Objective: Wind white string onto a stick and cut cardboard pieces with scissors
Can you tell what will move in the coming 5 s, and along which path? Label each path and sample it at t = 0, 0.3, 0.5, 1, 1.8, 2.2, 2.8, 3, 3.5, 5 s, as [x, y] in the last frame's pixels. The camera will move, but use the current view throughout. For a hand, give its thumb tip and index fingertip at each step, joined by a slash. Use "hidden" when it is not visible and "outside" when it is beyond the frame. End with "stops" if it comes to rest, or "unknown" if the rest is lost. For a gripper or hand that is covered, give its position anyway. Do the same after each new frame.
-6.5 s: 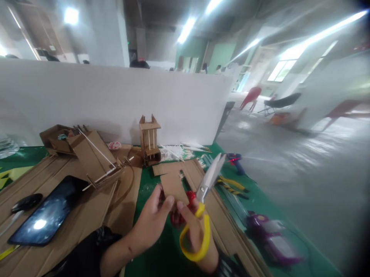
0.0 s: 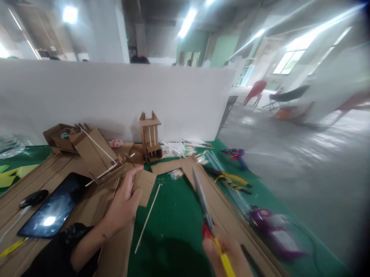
red and yellow scissors: [209, 225] [216, 232] [220, 235] [193, 228] stops
small cardboard rectangle: [144, 187] [141, 189] [140, 197] [138, 200] [136, 207] stops
L-shaped cardboard sheet: [207, 189] [207, 189] [207, 189] [207, 189] [197, 168] [195, 166] [201, 178] stops
left hand: [139, 188]/[141, 168] [137, 192]/[141, 178] [138, 193]/[142, 187] [151, 192]/[155, 176] [157, 178]/[164, 159] [154, 176]/[156, 156] [157, 180]/[158, 173] stops

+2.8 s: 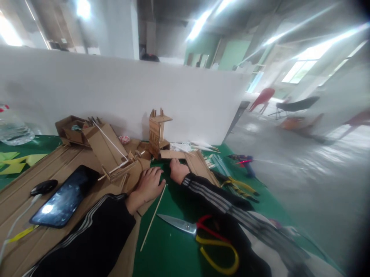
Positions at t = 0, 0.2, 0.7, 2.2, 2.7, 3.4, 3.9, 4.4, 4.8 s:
red and yellow scissors: [196, 230] [196, 230] [196, 230] [196, 230] [196, 230] [196, 230] [195, 228] [199, 220] [203, 213]
small cardboard rectangle: [144, 207] [144, 207] [144, 207] [144, 207] [144, 207] [144, 207] [144, 207] [149, 197] [154, 186]

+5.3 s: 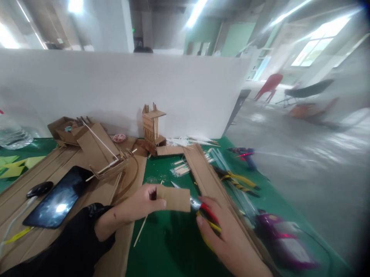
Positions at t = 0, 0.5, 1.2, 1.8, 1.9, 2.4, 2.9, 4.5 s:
red and yellow scissors: [200, 206] [198, 203] [198, 203] [197, 207] [197, 207] [198, 194] [185, 198] [192, 205]
small cardboard rectangle: [173, 199] [171, 194] [166, 194] [162, 188] [162, 188] [159, 185] [159, 168] [176, 168]
left hand: [167, 203]/[173, 199] [159, 184]/[160, 182] [162, 189]/[159, 201] [160, 185]/[160, 193] [160, 185]/[160, 192] [156, 181]/[159, 184] [155, 165]/[158, 166] [172, 166]/[176, 162]
right hand: [200, 215]/[197, 199] [182, 198]/[176, 207] [174, 204]/[170, 218] [217, 226]/[210, 217] [218, 225]/[210, 217] [193, 207]/[191, 208] [181, 204]/[179, 200] [183, 213]/[184, 218]

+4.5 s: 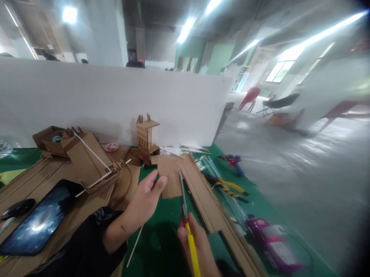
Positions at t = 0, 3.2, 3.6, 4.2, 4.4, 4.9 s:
red and yellow scissors: [186, 215] [193, 224] [190, 221] [191, 222] [191, 222] [185, 221]
small cardboard rectangle: [170, 178] [179, 199] [178, 198] [179, 201] [179, 201] [168, 199]
left hand: [167, 176]/[170, 172] [176, 195]/[180, 196] [175, 195]/[179, 190] [177, 198]/[180, 193] [177, 198]/[182, 194] [166, 193]/[170, 187]
right hand: [178, 224]/[179, 230] [182, 226]/[179, 219] [181, 225]/[181, 223] [182, 225]/[181, 217] [182, 224]/[181, 217] [179, 225]/[180, 227]

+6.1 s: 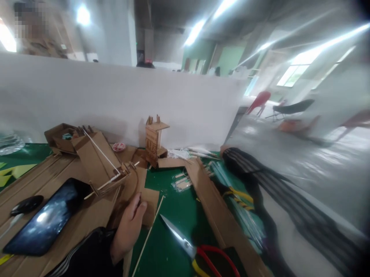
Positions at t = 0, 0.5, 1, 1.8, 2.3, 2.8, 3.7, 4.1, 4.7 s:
small cardboard rectangle: [149, 206] [149, 205] [151, 206] [152, 206] [149, 203] [145, 200] [165, 214] stops
thin cardboard sliver: hidden hidden [210, 143] [101, 126] hidden hidden hidden hidden hidden
left hand: [144, 200]/[144, 193] [144, 199]/[143, 192] [147, 200]/[149, 193] [147, 201]/[152, 204] unknown

